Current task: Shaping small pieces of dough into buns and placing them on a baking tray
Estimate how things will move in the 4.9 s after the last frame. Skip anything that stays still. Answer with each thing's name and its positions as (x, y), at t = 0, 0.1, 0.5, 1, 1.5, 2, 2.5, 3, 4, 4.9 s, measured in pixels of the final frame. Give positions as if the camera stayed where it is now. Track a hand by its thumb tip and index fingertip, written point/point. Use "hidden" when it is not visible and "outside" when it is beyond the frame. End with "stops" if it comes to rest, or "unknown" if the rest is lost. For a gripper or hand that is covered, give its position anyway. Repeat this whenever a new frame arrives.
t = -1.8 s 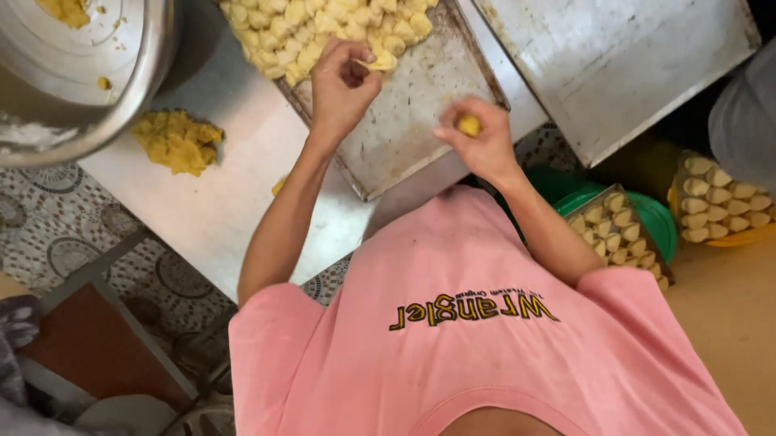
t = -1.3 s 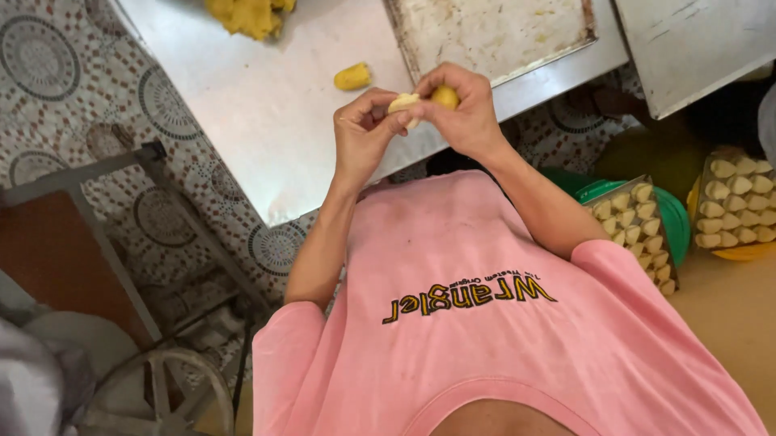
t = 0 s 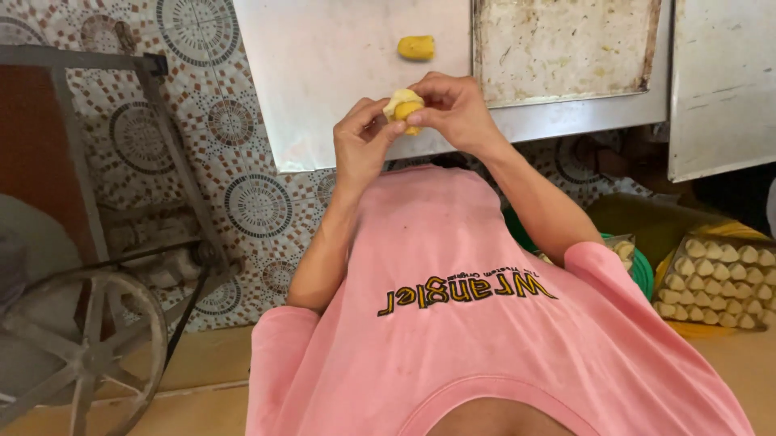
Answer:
pale dough piece: (403, 101) (404, 92) (412, 65) (383, 73) (372, 126) (367, 109) (366, 112) (365, 115) (598, 38) hidden
yellow filling piece: (409, 115) (407, 108) (423, 85) (400, 103) (378, 122) hidden hidden hidden hidden hidden
yellow filling log: (416, 47) (416, 47) (416, 47) (416, 47) (416, 47) (416, 47) (416, 47) (416, 47) (411, 57) (479, 36)
left hand: (407, 121)/(400, 100) (401, 108)/(395, 92) (411, 82)/(401, 67) (383, 59)/(396, 43) (396, 143)/(371, 78) (399, 132)/(346, 102) (273, 159)/(226, 137) (272, 215)/(261, 200) (405, 67)/(411, 35) (491, 39)/(488, 14)
right hand: (407, 117)/(407, 93) (403, 103)/(408, 87) (422, 96)/(424, 59) (396, 83)/(393, 77) (382, 123)/(385, 104) (394, 133)/(382, 92) (303, 108)/(313, 67) (372, 99)/(370, 96) (586, 44)/(600, 21) (484, 48)/(488, 6)

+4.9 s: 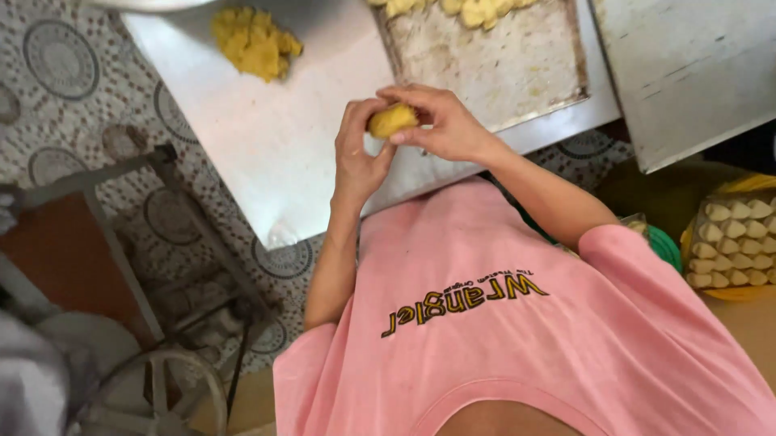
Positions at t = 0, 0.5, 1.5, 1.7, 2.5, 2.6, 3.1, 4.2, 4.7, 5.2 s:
yellow filling log: (392, 120) (372, 123) hidden hidden (368, 112) stops
yellow filling piece: hidden (489, 87) (601, 40) (568, 37) (373, 180) (380, 165) (392, 163) (384, 152) (380, 167) (372, 177)
pale dough piece: hidden hidden outside (511, 27) (337, 185) (348, 180) (347, 174) (347, 153) (341, 163) (342, 179)
left hand: (398, 126)/(390, 105) (391, 135)/(378, 115) outside (502, 40)/(501, 17) (330, 191)/(330, 173) (347, 203)/(339, 177) (359, 174)/(352, 178) (347, 159)/(317, 137) (349, 157)/(346, 154) (341, 190)/(342, 181)
right hand: (402, 124)/(396, 87) (483, 90)/(487, 77) (562, 41)/(573, 28) (521, 38)/(525, 12) (339, 191)/(342, 182) (346, 190)/(347, 165) (358, 186)/(351, 156) (350, 161)/(356, 147) (344, 180)/(348, 152) (348, 183)/(353, 179)

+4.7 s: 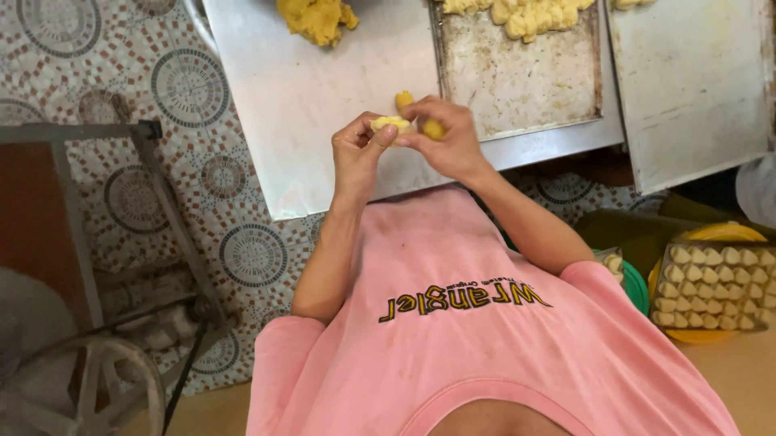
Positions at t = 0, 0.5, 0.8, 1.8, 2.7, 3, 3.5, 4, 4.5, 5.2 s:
yellow filling piece: (433, 128) (402, 156) (394, 162) (379, 160) (360, 191) (373, 177) (382, 171) (357, 161) (312, 172) (360, 161)
pale dough piece: (389, 124) (372, 154) (364, 165) (369, 161) (362, 184) (376, 171) (382, 162) (356, 151) (309, 164) (367, 160)
left hand: (394, 123)/(390, 121) (368, 164)/(369, 158) (362, 155)/(360, 163) (381, 166)/(374, 151) (366, 200)/(355, 169) (380, 184)/(378, 165) (380, 173)/(383, 159) (349, 151)/(348, 138) (307, 162)/(308, 145) (352, 185)/(313, 145)
right hand: (395, 135)/(405, 109) (377, 157)/(383, 155) (370, 169)/(375, 157) (377, 182)/(383, 136) (365, 197)/(363, 180) (377, 179)/(378, 166) (385, 184)/(377, 156) (351, 172)/(349, 141) (306, 185)/(302, 158) (370, 166)/(364, 144)

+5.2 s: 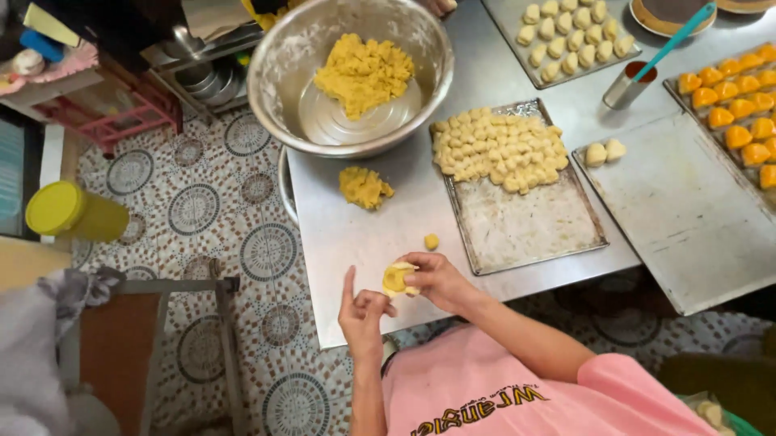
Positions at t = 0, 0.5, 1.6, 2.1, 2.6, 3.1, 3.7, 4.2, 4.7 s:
pale dough piece: (400, 277) (418, 268) hidden (357, 259) (358, 263) (359, 266) (404, 254) (445, 243) (487, 202)
left hand: (388, 296)/(358, 268) (385, 263)/(401, 260) (371, 295)/(367, 266) (395, 302)/(373, 271) (323, 299)/(307, 276) (376, 290)/(370, 255) (344, 326)/(339, 301) (344, 305)/(340, 284) (391, 304)/(384, 296)
right hand: (403, 282)/(398, 266) (403, 281)/(400, 265) (334, 301)/(347, 298) (383, 303)/(393, 268) (339, 268)/(356, 244) (389, 267)/(384, 254) (351, 268)/(364, 243) (435, 270)/(441, 253) unknown

